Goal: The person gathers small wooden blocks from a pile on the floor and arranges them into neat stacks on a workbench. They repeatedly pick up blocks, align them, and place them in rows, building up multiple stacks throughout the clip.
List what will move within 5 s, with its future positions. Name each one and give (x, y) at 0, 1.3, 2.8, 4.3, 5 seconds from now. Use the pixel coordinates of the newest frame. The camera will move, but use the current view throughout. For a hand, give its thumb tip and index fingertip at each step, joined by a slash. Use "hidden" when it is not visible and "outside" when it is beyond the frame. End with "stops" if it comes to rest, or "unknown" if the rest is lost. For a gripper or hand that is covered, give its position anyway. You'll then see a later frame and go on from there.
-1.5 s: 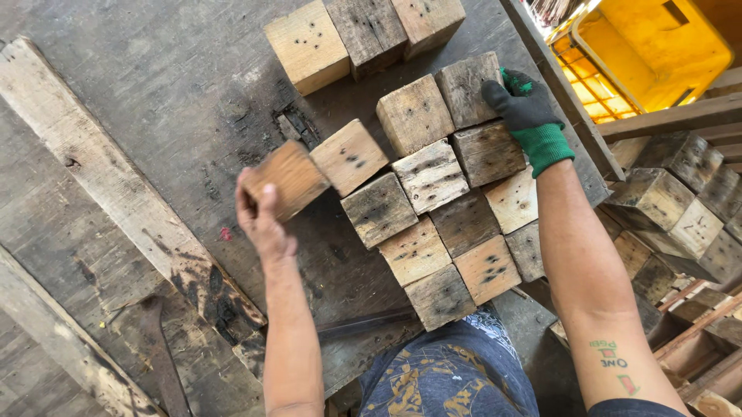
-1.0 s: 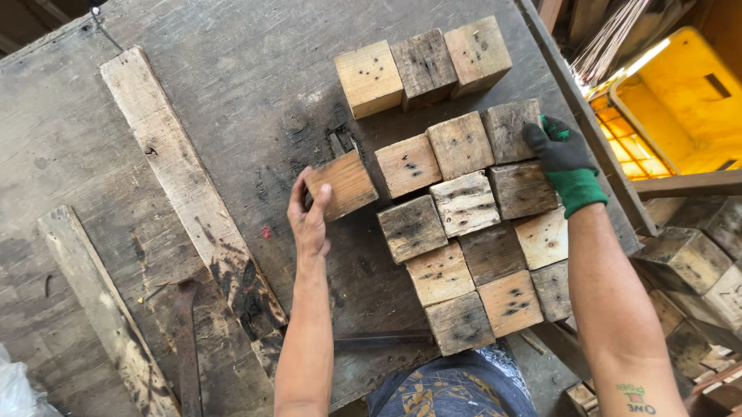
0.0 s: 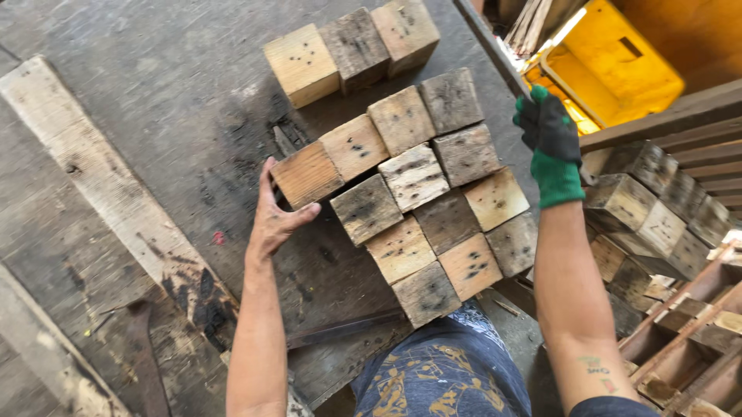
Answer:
orange-brown wooden block: (306, 175) (294, 178) (307, 168) (356, 140) (356, 140)
pale wooden block with dark nail marks: (354, 148) (354, 148) (354, 148) (544, 181) (324, 286)
left hand: (320, 211)/(270, 157) (296, 213)/(264, 164) (320, 201)/(276, 151) (322, 149)/(301, 127) (328, 326)/(282, 266)
right hand: (539, 95)/(528, 97) (456, 173)/(475, 146) (478, 136)/(504, 101) (594, 209)/(577, 155) (411, 327)/(405, 278)

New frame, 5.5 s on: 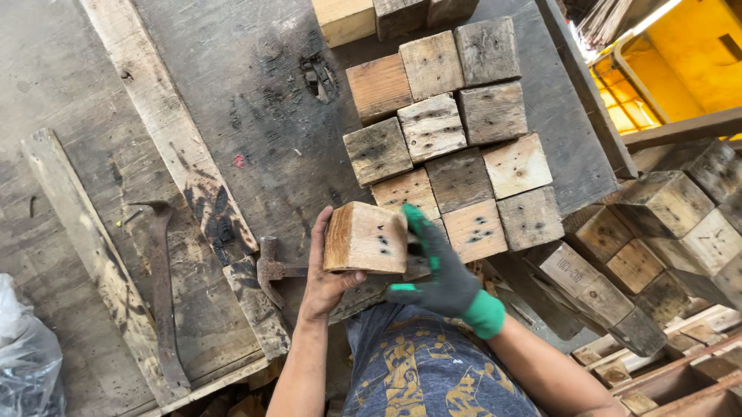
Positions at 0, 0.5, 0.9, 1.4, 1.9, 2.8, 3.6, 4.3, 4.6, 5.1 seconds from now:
pale wooden block with dark nail marks: (368, 239) (335, 224) (355, 218) (313, 207) (329, 175) (372, 259) (354, 249) (431, 249) (525, 207) (513, 203)
gray-brown weathered wooden block: (531, 218) (531, 218) (531, 218) (531, 218) (531, 218) (531, 218) (528, 216) (533, 220) (637, 248) (630, 256)
left hand: (366, 278)/(330, 207) (332, 261)/(302, 195) (355, 248)/(323, 193) (325, 241)/(290, 185) (333, 213)/(298, 157) (371, 289)/(338, 234) (359, 281)/(325, 227) (442, 288)/(403, 234) (519, 246)/(502, 186) (486, 242)/(460, 172)
right hand: (390, 292)/(412, 211) (416, 281)/(408, 239) (534, 245)/(548, 218) (503, 233)/(525, 203) (503, 229)/(526, 204) (540, 226)/(556, 200) (504, 235)/(553, 181) (499, 228)/(533, 185) (598, 255)/(656, 224) (586, 265)/(646, 229)

